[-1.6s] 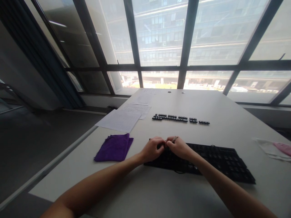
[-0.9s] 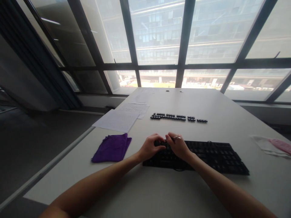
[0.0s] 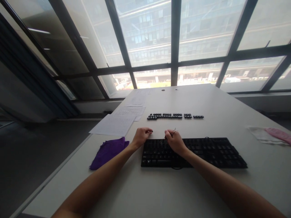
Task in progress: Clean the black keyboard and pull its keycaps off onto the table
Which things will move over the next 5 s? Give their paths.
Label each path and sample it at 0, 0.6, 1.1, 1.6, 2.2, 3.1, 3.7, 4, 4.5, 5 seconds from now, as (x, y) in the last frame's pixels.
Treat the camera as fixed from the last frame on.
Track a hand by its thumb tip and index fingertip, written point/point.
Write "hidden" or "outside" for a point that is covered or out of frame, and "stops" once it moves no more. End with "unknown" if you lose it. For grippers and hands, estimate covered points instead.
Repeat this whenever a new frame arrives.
wire keycap puller: (172, 133) (172, 133) (171, 133) (172, 133) (171, 134) (170, 131) (170, 132) (166, 135) (167, 140) (173, 138)
black keycap: (151, 131) (158, 123) (158, 122) (156, 118) stops
left hand: (152, 132)/(154, 131) (160, 125)/(161, 124) (160, 122)/(161, 122) (159, 119)/(160, 118) (158, 118)/(159, 117) (157, 117)/(159, 117) (162, 140)/(164, 140) (162, 140)/(164, 141) (163, 141)/(166, 141) (165, 148)/(167, 148)
right hand: (165, 131)/(168, 139) (165, 131)/(168, 139) (165, 131)/(168, 139) (164, 131)/(168, 139) (164, 131)/(168, 139) (163, 132)/(164, 133) (164, 135)/(166, 141) (161, 138)/(163, 143) (162, 143)/(163, 145) (166, 142)/(168, 146)

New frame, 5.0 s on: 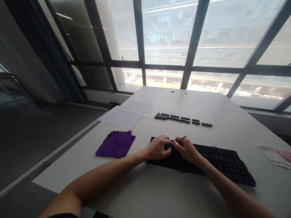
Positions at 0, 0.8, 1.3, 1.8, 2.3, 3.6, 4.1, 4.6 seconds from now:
wire keycap puller: (181, 140) (180, 144) (182, 140) (183, 138) (184, 137) (185, 136) (187, 134) (179, 137)
black keycap: hidden hidden (171, 141) (174, 143) (165, 126) (167, 118) (168, 118) (169, 118)
left hand: (172, 149)/(174, 148) (172, 146)/(173, 144) (171, 145)/(173, 139) (173, 146)/(176, 144) (165, 127)/(166, 126) (168, 119)/(169, 118) (170, 123)/(172, 123) (175, 142)/(175, 145)
right hand: (174, 142)/(175, 147) (173, 141)/(173, 146) (176, 137)/(174, 143) (177, 136)/(174, 139) (178, 134)/(175, 139) (183, 130)/(177, 138) (182, 132)/(181, 139) (174, 139)/(176, 143)

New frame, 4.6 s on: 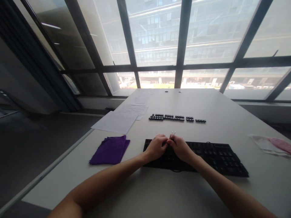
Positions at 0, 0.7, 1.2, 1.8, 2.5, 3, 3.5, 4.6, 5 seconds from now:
wire keycap puller: (172, 137) (174, 141) (182, 135) (181, 136) (182, 134) (182, 134) (181, 134) (182, 134) (184, 132)
black keycap: hidden hidden hidden (173, 142) (157, 128) (163, 124) (163, 118) stops
left hand: (169, 142)/(170, 145) (171, 149)/(172, 147) (173, 150)/(173, 146) (171, 146)/(175, 143) (159, 130)/(159, 128) (163, 125)/(164, 125) (165, 119)/(165, 120) (164, 120)/(165, 118) (168, 125)/(171, 125)
right hand: (167, 139)/(169, 143) (168, 140)/(170, 146) (174, 134)/(175, 140) (176, 130)/(175, 138) (177, 129)/(175, 137) (177, 129)/(175, 136) (176, 129)/(174, 137) (177, 129)/(174, 137) (180, 127)/(179, 135)

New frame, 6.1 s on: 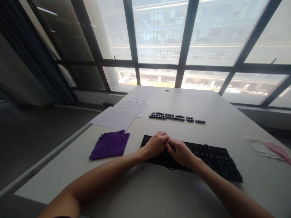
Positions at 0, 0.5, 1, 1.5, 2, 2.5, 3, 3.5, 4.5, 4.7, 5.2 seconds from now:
wire keycap puller: (172, 146) (184, 135) (184, 135) (185, 135) (184, 134) (185, 134) (185, 136) (177, 140) (187, 137) stops
black keycap: hidden hidden (174, 142) (165, 124) (167, 118) stops
black keycap: hidden hidden hidden hidden hidden hidden hidden hidden (176, 141) (178, 142) (167, 127)
left hand: (166, 143)/(169, 145) (174, 151)/(175, 148) (171, 146)/(174, 144) (166, 126)/(167, 125) (168, 119)/(168, 120) (167, 118)/(168, 117) (174, 135)/(177, 136) (172, 141)/(173, 145) (176, 148)/(178, 141) (177, 147)/(178, 145) (168, 128)/(169, 127)
right hand: (168, 145)/(166, 148) (176, 137)/(176, 143) (178, 131)/(176, 138) (179, 130)/(177, 136) (178, 130)/(176, 136) (179, 130)/(177, 137) (180, 134)/(181, 141) (173, 140)/(172, 144) (181, 133)/(180, 140) stops

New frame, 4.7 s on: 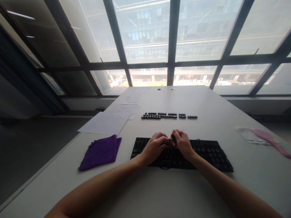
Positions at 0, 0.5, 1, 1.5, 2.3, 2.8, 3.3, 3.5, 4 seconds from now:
wire keycap puller: (178, 134) (179, 133) (178, 134) (178, 133) (178, 133) (172, 143) (184, 134) stops
black keycap: (169, 141) (159, 127) (163, 118) stops
left hand: (169, 146)/(170, 144) (160, 128)/(161, 127) (162, 120)/(163, 120) (162, 118)/(163, 118) (168, 141)/(171, 143) (167, 140)/(169, 143) (175, 152)/(174, 147) (175, 151)/(176, 147) (173, 146)/(175, 144)
right hand: (173, 129)/(172, 137) (172, 130)/(171, 137) (172, 130)/(171, 137) (171, 130)/(171, 137) (172, 133)/(175, 140) (168, 143)/(167, 147) (176, 134)/(177, 140) (176, 134)/(176, 141) (178, 130)/(178, 137)

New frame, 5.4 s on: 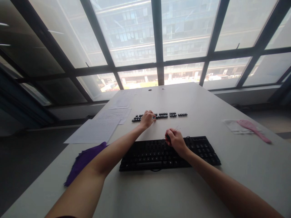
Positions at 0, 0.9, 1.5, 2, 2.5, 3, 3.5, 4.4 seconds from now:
wire keycap puller: (172, 134) (168, 139) (171, 136) (172, 134) (172, 135) (172, 136) (173, 135) (175, 134)
left hand: (155, 119)/(156, 118) (161, 143)/(162, 147) (168, 151)/(167, 147) (166, 148)/(166, 141) (165, 145)/(166, 146) (164, 144)/(167, 145) (162, 141)/(163, 142) (162, 141)/(164, 140)
right hand: (166, 129)/(166, 136) (162, 140)/(164, 145) (165, 137)/(168, 144) (166, 133)/(167, 140) (166, 134)/(167, 141) (166, 134)/(166, 141) (166, 133)/(165, 139) (169, 130)/(167, 135)

